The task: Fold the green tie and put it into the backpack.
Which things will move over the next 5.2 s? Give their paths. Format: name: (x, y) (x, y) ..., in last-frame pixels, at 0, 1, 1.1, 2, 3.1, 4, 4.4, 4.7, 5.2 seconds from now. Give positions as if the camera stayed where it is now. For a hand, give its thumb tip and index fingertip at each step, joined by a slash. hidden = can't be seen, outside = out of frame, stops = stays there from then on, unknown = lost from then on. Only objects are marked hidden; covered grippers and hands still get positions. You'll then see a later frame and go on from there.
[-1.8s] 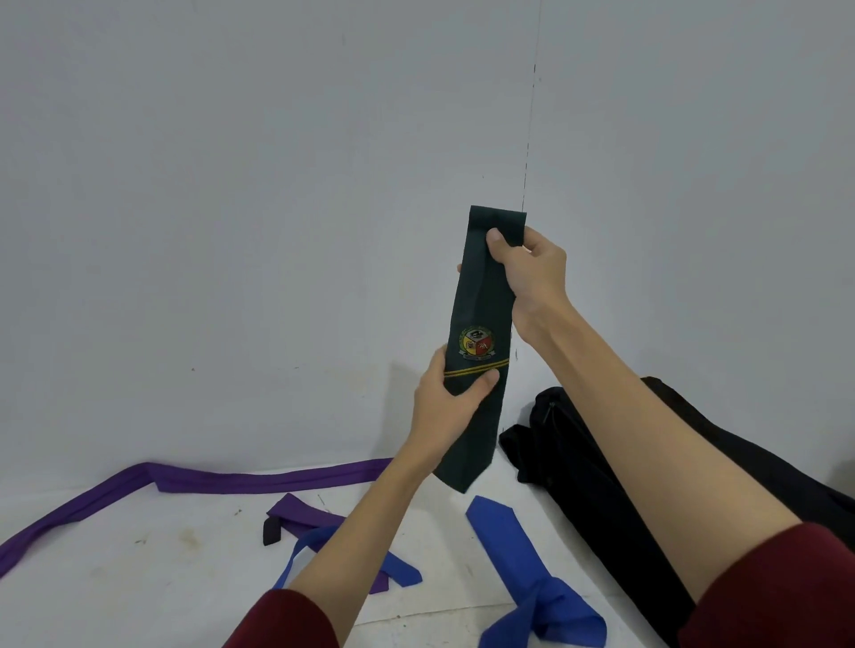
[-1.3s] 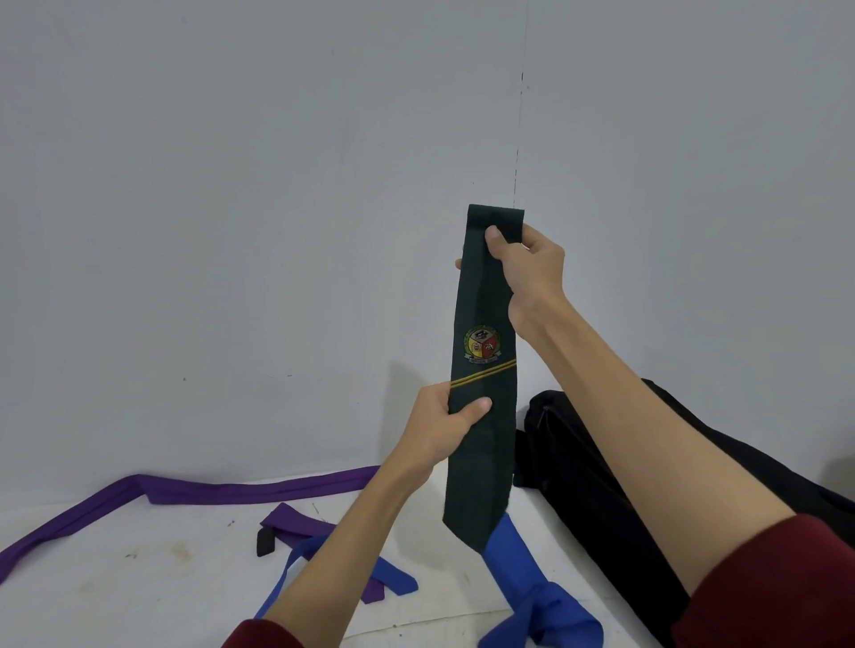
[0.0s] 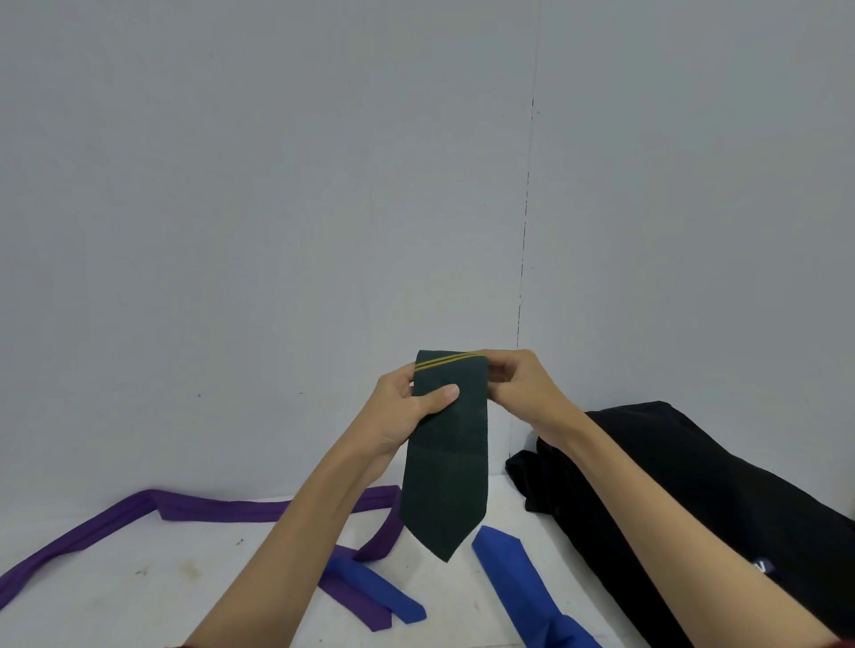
green tie: (446, 448) (452, 447) (454, 447) (452, 421) (528, 477) (628, 485) (661, 513) (620, 470) (649, 501)
black backpack: (715, 521) (715, 521) (715, 521) (715, 521) (715, 521) (849, 540) (828, 552) (825, 560) (805, 566)
left hand: (460, 386)/(463, 367) (455, 382)/(457, 365) (453, 380)/(451, 364) (441, 381)/(447, 370) (527, 461)/(520, 426) (634, 476)/(626, 448) (698, 530)/(679, 490) (666, 501)/(645, 470) (660, 507)/(660, 526)
right hand: (461, 382)/(447, 362) (465, 391)/(443, 380) (474, 371)/(446, 379) (442, 445)/(437, 420) (619, 488)/(660, 500) (716, 500)/(725, 485) (704, 502)/(711, 486) (706, 501)/(713, 484) (705, 508)/(708, 491)

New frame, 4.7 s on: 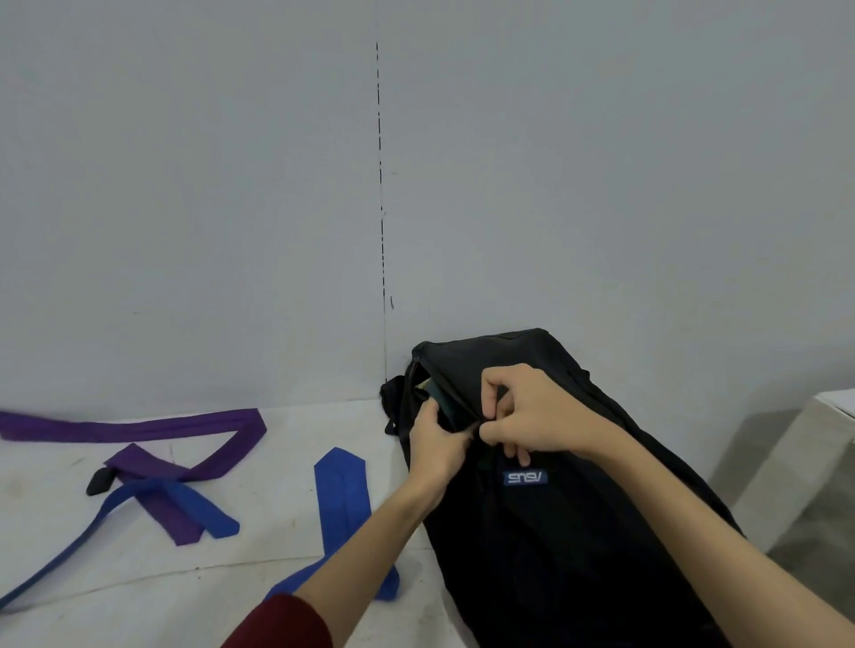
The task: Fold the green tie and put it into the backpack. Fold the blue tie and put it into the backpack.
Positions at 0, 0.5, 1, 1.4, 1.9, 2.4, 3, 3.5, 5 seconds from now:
green tie: (440, 398) (456, 429) hidden hidden hidden hidden hidden hidden hidden
blue tie: (343, 514) (343, 514) (343, 514) (315, 582) (248, 434) (183, 383) (238, 337) (236, 299) (154, 226)
black backpack: (548, 494) (546, 501) (559, 525) (355, 409) stops
left hand: (477, 429)/(467, 398) (465, 434)/(461, 453) (391, 458)/(396, 452) (300, 597)/(311, 565) (157, 537)/(175, 545) (122, 264)/(142, 255) outside (136, 202)/(179, 193) outside
right hand: (488, 432)/(494, 414) (486, 438)/(488, 421) (473, 451)/(475, 466) (343, 541)/(334, 521) (326, 363)/(313, 380) (84, 328)/(104, 308) (18, 163)/(66, 130) (153, 142)/(143, 172) outside

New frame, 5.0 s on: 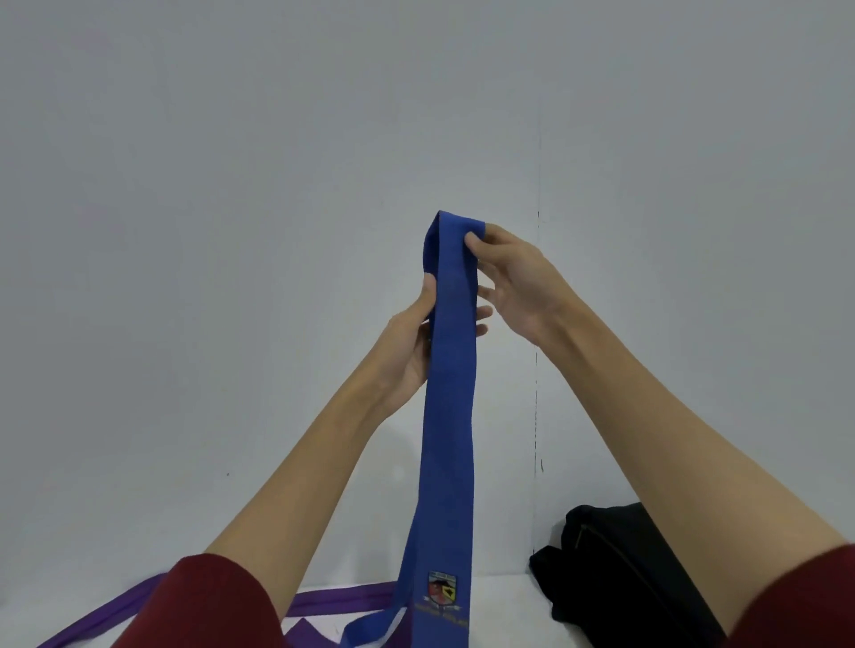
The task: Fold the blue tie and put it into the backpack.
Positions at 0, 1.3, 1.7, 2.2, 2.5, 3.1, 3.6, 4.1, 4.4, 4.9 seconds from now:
blue tie: (450, 414) (454, 450) (422, 461) (422, 481) (430, 488) (420, 462) (410, 484) (424, 485) (417, 484) (415, 476)
left hand: (431, 275)/(471, 286) (439, 321)/(467, 328) (415, 354)/(433, 343) (395, 355)/(408, 343) (401, 356)/(411, 339) (402, 331)/(400, 300) (399, 300)/(433, 333) (434, 372)/(456, 360) (424, 366)/(439, 357) (407, 352)/(418, 339)
right hand: (463, 239)/(448, 229) (439, 309)/(432, 318) (424, 372)/(446, 388) (438, 471)/(455, 472) (463, 525)/(474, 515) (414, 377)/(429, 376) (419, 351)/(426, 356) (437, 330)/(445, 349) (414, 370)/(438, 381) (415, 383)/(428, 401)

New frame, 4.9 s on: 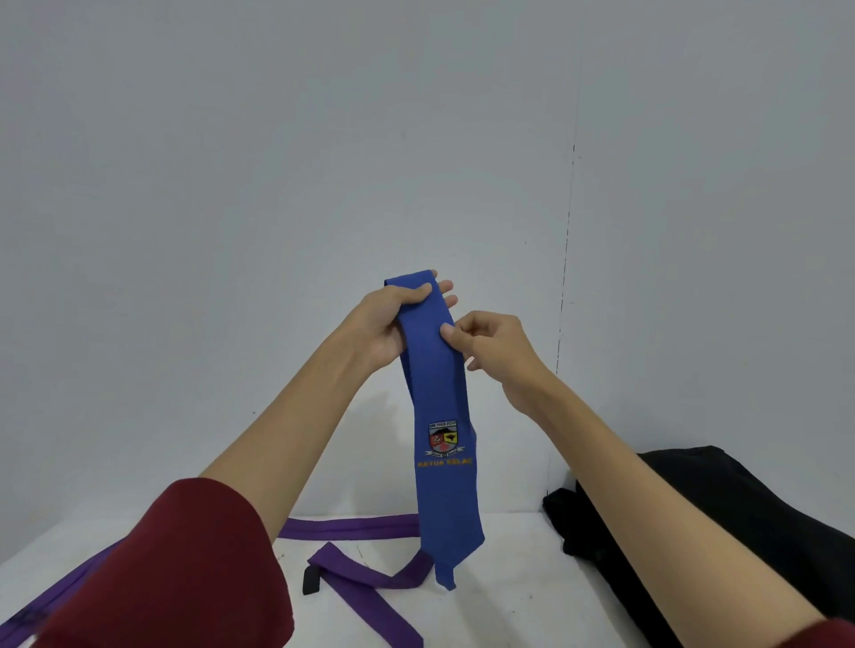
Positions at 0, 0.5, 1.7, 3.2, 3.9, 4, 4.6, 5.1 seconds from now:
blue tie: (441, 414) (438, 430) (422, 436) (442, 433) (430, 424) (428, 442) (458, 423) (444, 447)
left hand: (433, 291)/(443, 279) (427, 304)/(438, 290) (426, 321)/(441, 312) (429, 295)/(447, 275) (419, 297)/(436, 279) (418, 302)/(436, 285) (398, 383)/(411, 380) (433, 386)/(407, 349)
right hand: (440, 323)/(454, 341) (437, 378)/(449, 384) (434, 358)/(449, 378) (443, 377)/(434, 394) (430, 388)/(444, 387) (429, 374)/(426, 375) (440, 321)/(434, 329) (447, 325)/(445, 328)

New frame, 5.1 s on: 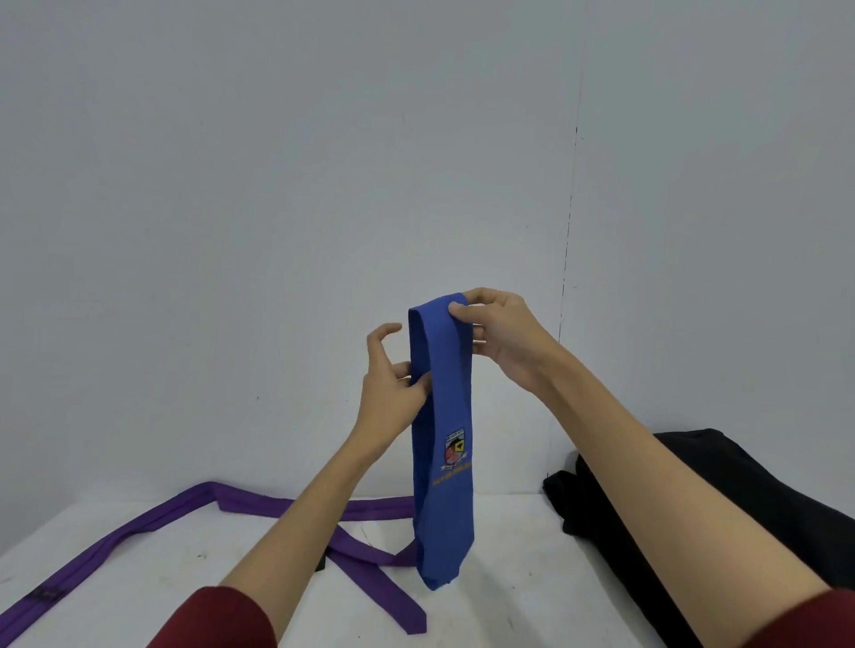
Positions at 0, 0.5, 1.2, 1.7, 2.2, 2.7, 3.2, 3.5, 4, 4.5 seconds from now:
blue tie: (445, 428) (454, 430) (462, 439) (455, 441) (455, 401) (455, 397) (462, 408) (458, 403) (462, 401) (467, 404)
left hand: (434, 368)/(409, 332) (439, 351)/(448, 342) (451, 338)/(458, 333) (466, 367)/(463, 343) (470, 474)/(473, 466) (470, 483)/(464, 465) (411, 420)/(471, 466) (450, 439)/(476, 464) (448, 423)/(488, 434) (493, 437)/(503, 435)
right hand: (448, 308)/(446, 311) (455, 316)/(456, 312) (454, 320)/(455, 314) (460, 315)/(452, 310) (472, 276)/(468, 266) (474, 274)/(469, 262) (472, 275)/(469, 264) (473, 274)/(472, 260) (473, 270)/(472, 259) (475, 276)/(472, 267)

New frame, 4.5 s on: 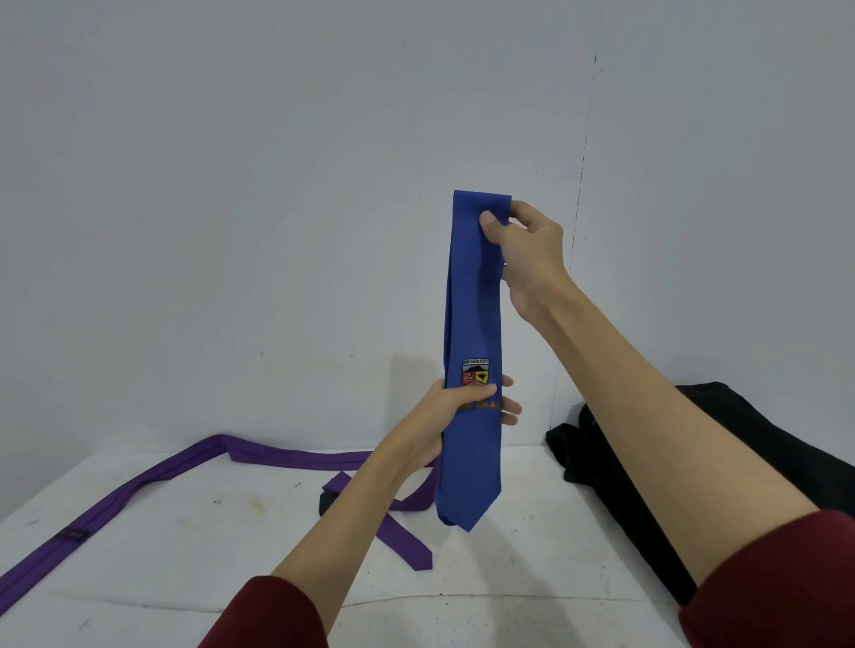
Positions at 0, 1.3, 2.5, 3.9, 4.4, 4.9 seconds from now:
blue tie: (473, 354) (465, 441) (450, 424) (466, 421) (474, 409) (471, 397)
left hand: (499, 387)/(509, 385) (472, 370)/(484, 371) (464, 357)/(469, 345) (466, 359)/(473, 347) (467, 341)/(474, 331) (456, 343)/(469, 328)
right hand: (482, 220)/(479, 210) (461, 340)/(453, 375) (460, 367)/(455, 350) (474, 381)/(462, 369) (463, 376)/(454, 375) (447, 427)/(463, 398)

